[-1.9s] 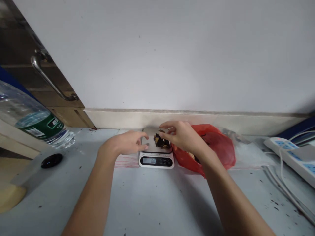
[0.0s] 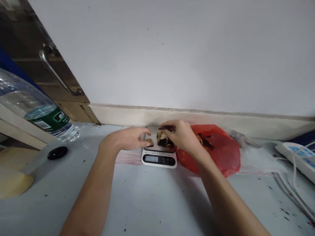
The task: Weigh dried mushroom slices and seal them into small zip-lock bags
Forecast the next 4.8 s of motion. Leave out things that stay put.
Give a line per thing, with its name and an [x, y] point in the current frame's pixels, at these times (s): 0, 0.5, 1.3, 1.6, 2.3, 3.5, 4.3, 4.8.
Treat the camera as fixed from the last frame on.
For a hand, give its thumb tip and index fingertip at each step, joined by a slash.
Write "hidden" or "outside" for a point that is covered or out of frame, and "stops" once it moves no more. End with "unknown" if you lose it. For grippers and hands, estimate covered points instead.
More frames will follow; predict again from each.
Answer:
small clear zip-lock bag: hidden hidden [128, 148] [128, 148] [155, 135] [142, 138] [142, 135] [141, 133]
left hand: [150, 143]/[149, 136] [146, 143]/[146, 139] [126, 155]/[132, 151] [126, 142]/[131, 141] [162, 153]/[163, 111] [148, 150]/[147, 131] [159, 143]/[151, 129] [150, 142]/[145, 125]
right hand: [165, 130]/[157, 128] [167, 129]/[160, 129] [204, 139]/[199, 143] [190, 136]/[183, 137] [157, 128]/[164, 133] [173, 141]/[163, 139] [154, 129]/[151, 131] [169, 140]/[163, 142]

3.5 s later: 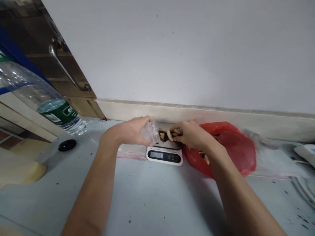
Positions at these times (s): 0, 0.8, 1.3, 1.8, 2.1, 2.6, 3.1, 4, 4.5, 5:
bunch of dried mushroom slices: [169, 135] [167, 136] [167, 135] [164, 130] [161, 136] [168, 132] [159, 125] [148, 143] [179, 150] [180, 152]
small clear zip-lock bag: [147, 134] [148, 131] [146, 129] [149, 133] [138, 128] [139, 134] [145, 133] [153, 130] [177, 137] [177, 143]
left hand: [153, 146]/[152, 127] [165, 139]/[157, 125] [156, 138]/[150, 121] [161, 145]/[156, 125] [149, 136]/[144, 118] [148, 142]/[146, 126] [160, 141]/[158, 122] [159, 127]/[162, 104] [167, 122]/[163, 118] [176, 126]/[175, 135]
right hand: [178, 138]/[169, 136] [161, 125]/[157, 127] [175, 137]/[168, 138] [160, 133]/[157, 122] [159, 127]/[160, 120] [164, 133]/[161, 133] [154, 128]/[150, 116] [166, 130]/[172, 132] [174, 122]/[187, 124] [179, 129]/[182, 136]

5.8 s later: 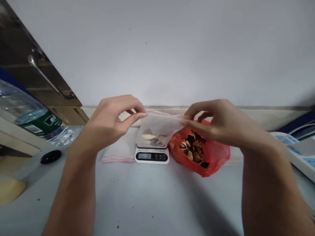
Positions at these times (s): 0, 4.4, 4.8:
small clear zip-lock bag: [160, 129] [230, 129] [230, 129]
left hand: [146, 113]/[145, 119] [132, 148]/[126, 161] [184, 143]/[176, 145]
right hand: [179, 124]/[182, 127] [198, 145]/[196, 149] [194, 125]/[186, 124]

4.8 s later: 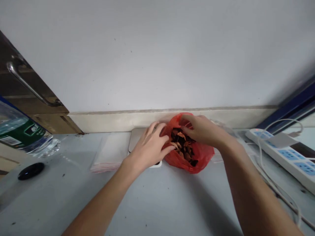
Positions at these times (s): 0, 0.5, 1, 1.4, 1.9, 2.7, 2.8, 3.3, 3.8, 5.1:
bunch of dried mushroom slices: hidden hidden [186, 132] [160, 130] [143, 138] [141, 137] stops
small clear zip-lock bag: hidden hidden hidden hidden hidden hidden hidden [109, 157] [109, 157] [124, 140]
left hand: [174, 146]/[168, 148] [160, 144]/[157, 145] [144, 148]/[147, 140] [132, 143]/[135, 132] [127, 142]/[130, 133] [126, 142]/[129, 133] [124, 142]/[127, 134] [117, 170]/[121, 155] [111, 154]/[115, 155] [130, 136]/[123, 128]
right hand: [183, 127]/[176, 127] [174, 143]/[173, 134] [184, 136]/[179, 134] [157, 132]/[155, 133] [142, 141]/[140, 138] [143, 133]/[145, 127] [143, 131]/[147, 125] [142, 136]/[145, 133] [170, 133]/[170, 132] [130, 134]/[137, 123]

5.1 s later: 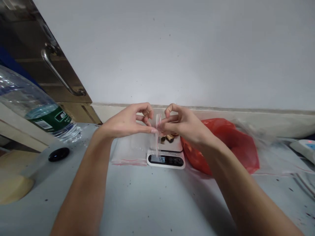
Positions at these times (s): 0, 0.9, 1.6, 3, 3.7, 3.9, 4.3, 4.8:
bunch of dried mushroom slices: [168, 137] [168, 137] [168, 137] [168, 137] [168, 137] [168, 137] [161, 132] [169, 134]
small clear zip-lock bag: [149, 135] [145, 131] [141, 135] [141, 137] [153, 130] [145, 129] [139, 132] [144, 135]
single dried mushroom slice: hidden [174, 131] [178, 121] hidden hidden hidden hidden hidden
left hand: [160, 132]/[150, 121] [149, 144]/[149, 121] [148, 148]/[147, 124] [149, 149]/[147, 128] [165, 147]/[162, 121] [151, 142]/[149, 117] [148, 144]/[146, 118] [153, 150]/[153, 125]
right hand: [160, 130]/[168, 118] [180, 127]/[170, 123] [179, 122]/[180, 121] [212, 126]/[206, 131] [150, 140]/[147, 133] [157, 126]/[162, 130] [156, 143]/[157, 126] [167, 137]/[161, 135]

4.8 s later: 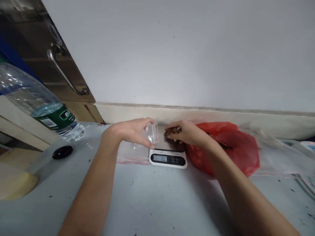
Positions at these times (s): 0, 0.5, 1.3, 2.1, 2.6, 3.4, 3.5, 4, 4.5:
bunch of dried mushroom slices: [172, 134] [174, 130] [150, 137] [179, 152] [181, 150] [170, 148] [169, 148] [219, 123] hidden
small clear zip-lock bag: [147, 134] [156, 134] [159, 126] [178, 136] [182, 141] [175, 135] [174, 135] [236, 115] [268, 148]
left hand: [156, 149]/[156, 124] [169, 152]/[166, 129] [171, 137]/[171, 117] [173, 117]/[168, 127] [180, 124]/[173, 134] [166, 119]/[161, 127] [169, 119]/[164, 128] [224, 103]/[240, 109] [222, 160]/[216, 142]
right hand: [169, 136]/[163, 135] [168, 137]/[161, 139] [179, 123]/[169, 117] [193, 128]/[192, 118] [172, 130]/[191, 135] [196, 129]/[201, 135] [198, 131]/[202, 136] [216, 121]/[193, 115] [264, 156]/[245, 136]

